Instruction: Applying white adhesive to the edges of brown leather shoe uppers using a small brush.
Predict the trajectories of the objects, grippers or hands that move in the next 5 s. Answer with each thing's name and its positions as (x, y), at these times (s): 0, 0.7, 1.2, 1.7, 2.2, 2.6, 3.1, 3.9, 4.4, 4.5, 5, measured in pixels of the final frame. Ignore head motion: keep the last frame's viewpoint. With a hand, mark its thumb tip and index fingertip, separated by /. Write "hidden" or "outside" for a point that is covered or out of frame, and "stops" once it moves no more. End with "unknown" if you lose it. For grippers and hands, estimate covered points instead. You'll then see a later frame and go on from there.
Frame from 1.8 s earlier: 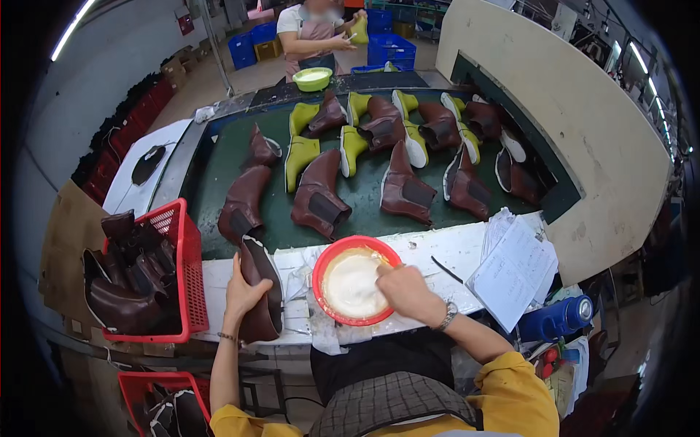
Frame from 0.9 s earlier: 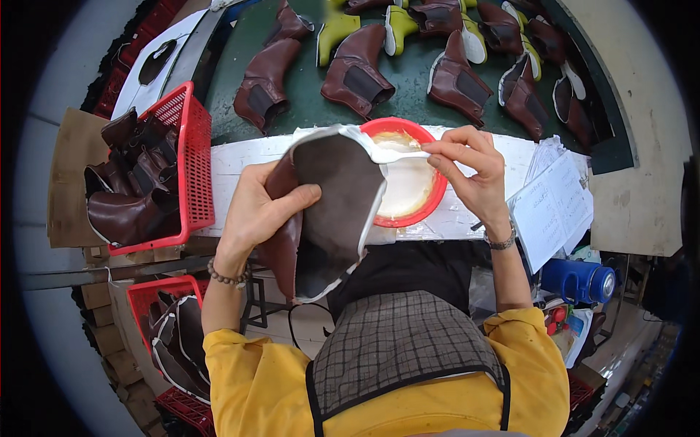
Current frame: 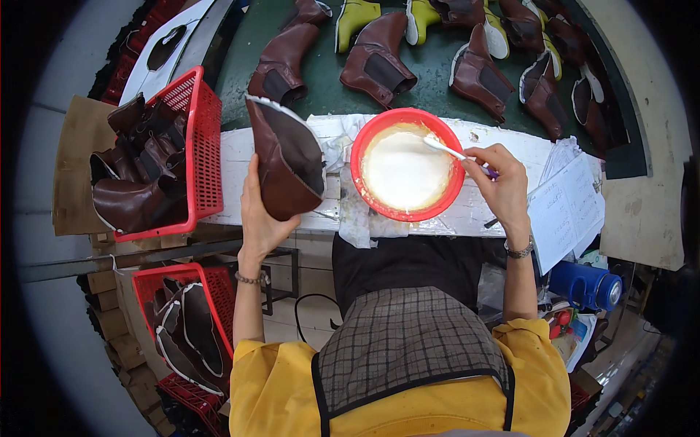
small white and purple brush: (454, 154) (443, 109) (437, 142) (418, 169) (430, 145) (434, 147) (362, 149) (490, 135) (487, 134) (488, 133) (491, 128)
brown leather shoe upper: (287, 158) (365, 178) (328, 113) (329, 92) (302, 191) (310, 194) (384, 234) (237, 36) (238, 59) stops
brown leather shoe upper: (280, 66) (280, 66) (280, 66) (280, 66) (280, 66) (280, 66) (280, 66) (280, 66) (280, 66) (287, 62) (333, 59)
left hand: (297, 212)/(253, 156) (335, 271)/(288, 185) (323, 183)/(276, 168) (326, 149)/(329, 136) (272, 246)/(273, 190) (308, 225)/(297, 200) (287, 254)/(338, 218) (220, 50)/(234, 43) (269, 86)/(243, 100) (285, 87)/(256, 94) (144, 262)/(120, 255)
right hand: (469, 164)/(470, 157) (458, 125)/(458, 114) (453, 154)/(455, 138) (434, 178)/(430, 165) (448, 150)/(446, 140) (450, 150)/(450, 138) (400, 140)/(394, 126) (486, 150)/(479, 150) (484, 150)/(479, 149) (481, 147)/(476, 146) (486, 139)/(480, 143)

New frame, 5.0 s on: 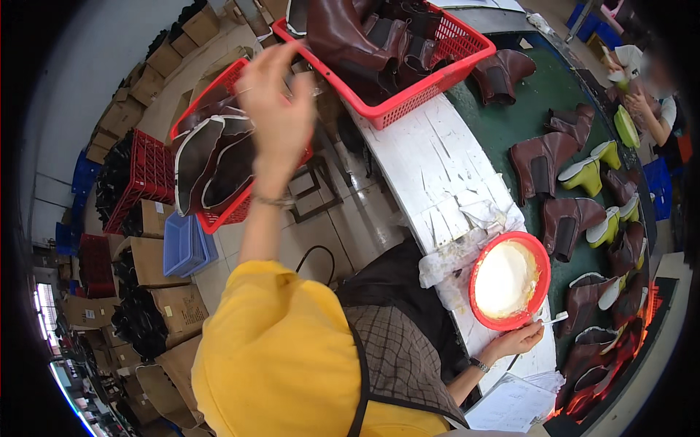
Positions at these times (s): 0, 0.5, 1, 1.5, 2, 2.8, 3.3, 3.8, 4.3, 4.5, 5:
small white and purple brush: (550, 321) (548, 322) (546, 316) (546, 310) (532, 288) (532, 309) (537, 314) (531, 277) (524, 285) (522, 288) (518, 294)
brown leather shoe upper: (197, 164) (197, 164) (181, 128) (431, 148) (463, 208) (448, 168) (457, 190) (476, 208) hidden hidden hidden
left hand: (307, 79)/(304, 47) (267, 102)/(246, 63) (168, 132)/(155, 127) (439, 95)/(459, 86) (466, 216)/(484, 162) (454, 215)/(486, 201) (481, 183)/(497, 174) (503, 199)/(515, 187) (485, 159)/(489, 110) (469, 197)/(507, 169) (457, 185)/(474, 122)
right hand: (541, 323)/(534, 319) (537, 324)/(537, 319) (534, 320)/(533, 314) (534, 317)/(533, 312) (533, 302)/(537, 298) (528, 324)/(539, 319) (537, 324)/(544, 319) (530, 291)/(541, 287) (504, 268)/(506, 270) (515, 281)/(518, 284) (520, 301)/(522, 302)

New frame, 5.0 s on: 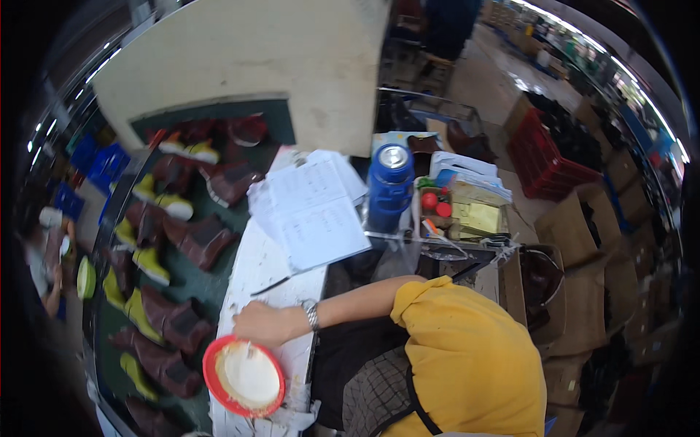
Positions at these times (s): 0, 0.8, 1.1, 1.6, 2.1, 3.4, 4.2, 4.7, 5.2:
small white and purple brush: (247, 345) (183, 336) (217, 360) (248, 391) (229, 346) (222, 377) (235, 283) (249, 288) (244, 285)
brown leather shoe upper: hidden (235, 386) (194, 393) (185, 393) hidden hidden (140, 397) (105, 342) (121, 353)
left hand: outside (285, 433)/outside (257, 427)/outside (213, 425)/(199, 433) unknown
right hand: (249, 337)/(249, 332) (196, 332)/(186, 326) (225, 350)/(212, 347) (254, 378)/(242, 378) (234, 338)/(234, 334) (222, 364)/(212, 364) (247, 293)/(247, 292) (258, 298)/(259, 296) (255, 296)/(255, 293)

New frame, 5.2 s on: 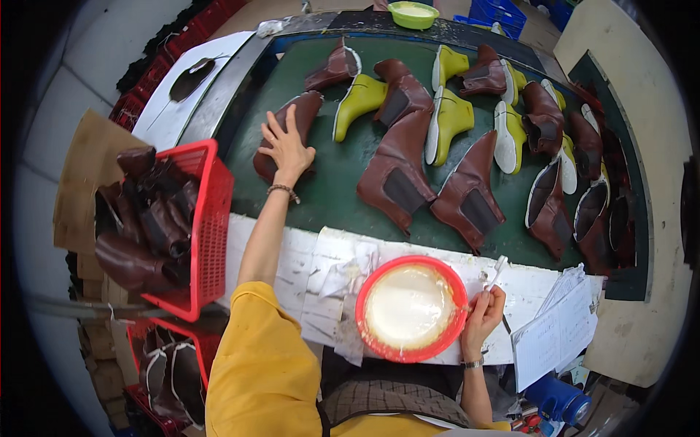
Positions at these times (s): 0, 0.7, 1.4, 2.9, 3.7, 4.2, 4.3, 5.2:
small white and purple brush: (494, 275) (496, 266) (439, 288) (416, 317) (423, 300) (410, 336) (407, 341) (418, 312)
brown leather shoe upper: (288, 133) (288, 194) stops
brown leather shoe upper: (137, 265) (137, 263) (146, 288) (310, 329) (323, 305) (324, 306) (321, 304) (310, 327)
left hand: (309, 149)/(294, 106) (159, 235)/(144, 218) (138, 297)/(104, 270) (307, 308)/(304, 285) (302, 357)/(275, 309) (307, 338)/(270, 340) (311, 334)/(272, 338) (241, 372)/(261, 318)
right hand: (484, 292)/(486, 288) (488, 283)/(488, 278) (456, 295)/(459, 292) (427, 328)/(430, 317) (435, 312)/(437, 301) (423, 344)/(427, 334) (422, 347)/(425, 339) (436, 320)/(437, 311)

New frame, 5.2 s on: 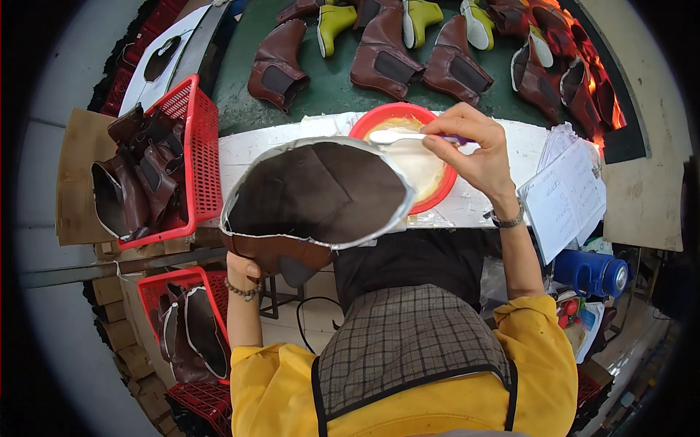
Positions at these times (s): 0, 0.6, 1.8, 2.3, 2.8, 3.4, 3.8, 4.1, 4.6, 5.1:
small white and purple brush: (410, 137) (380, 140) (347, 158) (485, 119) (473, 125) (474, 121) (478, 115) (474, 115) (473, 115) (465, 116)
brown leather shoe upper: (278, 66) (278, 66) (278, 66) (278, 66) (278, 66) (288, 63) (310, 59) stops
brown leather shoe upper: (312, 205) (353, 224) (382, 230) (227, 141) (224, 37) (227, 70) stops
brown leather shoe upper: hidden hidden hidden (177, 344) (177, 344) (177, 344) (177, 344) (175, 352) (115, 349) (246, 191)
left hand: (248, 276)/(262, 210) (271, 255)/(284, 205) (278, 245)/(313, 202) (188, 191)/(216, 142) (208, 58)/(222, 55) (301, 74)/(278, 78) (166, 226)/(151, 218) (175, 324)/(163, 323) (96, 366)/(95, 367) (182, 134)/(207, 117)
right hand: (431, 144)/(429, 131) (408, 136)/(405, 124) (378, 144)/(367, 131) (487, 116)/(477, 115) (472, 139)/(468, 138) (473, 137)/(469, 135) (476, 127)/(471, 128) (474, 129)/(469, 129) (472, 129)/(471, 125) (465, 131)/(460, 130)

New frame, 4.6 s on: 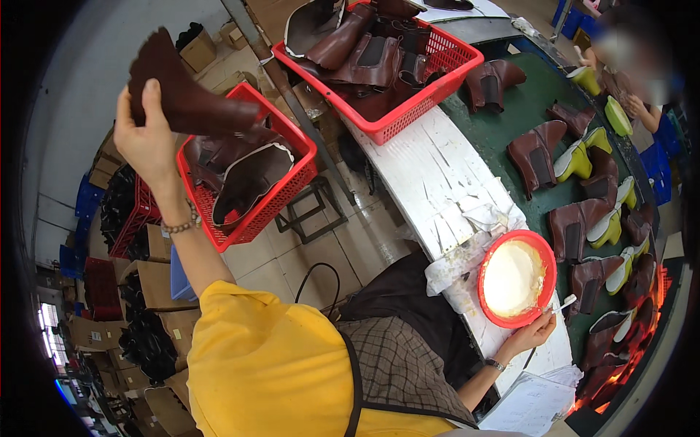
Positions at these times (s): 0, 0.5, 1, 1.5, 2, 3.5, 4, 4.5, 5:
small white and purple brush: (559, 307) (557, 302) (521, 274) (551, 296) (525, 282) (550, 284) (508, 295) (536, 284) (539, 291)
brown leather shoe upper: (184, 96) (442, 175) (465, 173) (472, 244) (505, 223) (523, 210) (549, 203) (443, 198) (444, 216)
left hand: (151, 80)/(147, 79) (458, 88)/(477, 102) (487, 172)/(488, 114) (486, 237)/(495, 228) (510, 210)/(515, 197) (461, 252)/(486, 181) (504, 220)/(538, 212) (382, 209)/(422, 171) (395, 212)/(436, 189)
right hand: (550, 313)/(550, 310) (546, 309)/(544, 305) (523, 286)/(527, 283) (551, 309)/(561, 301) (529, 299)/(539, 290) (548, 296)/(560, 291) (511, 312)/(522, 303) (540, 299)/(542, 297) (542, 305)/(549, 299)

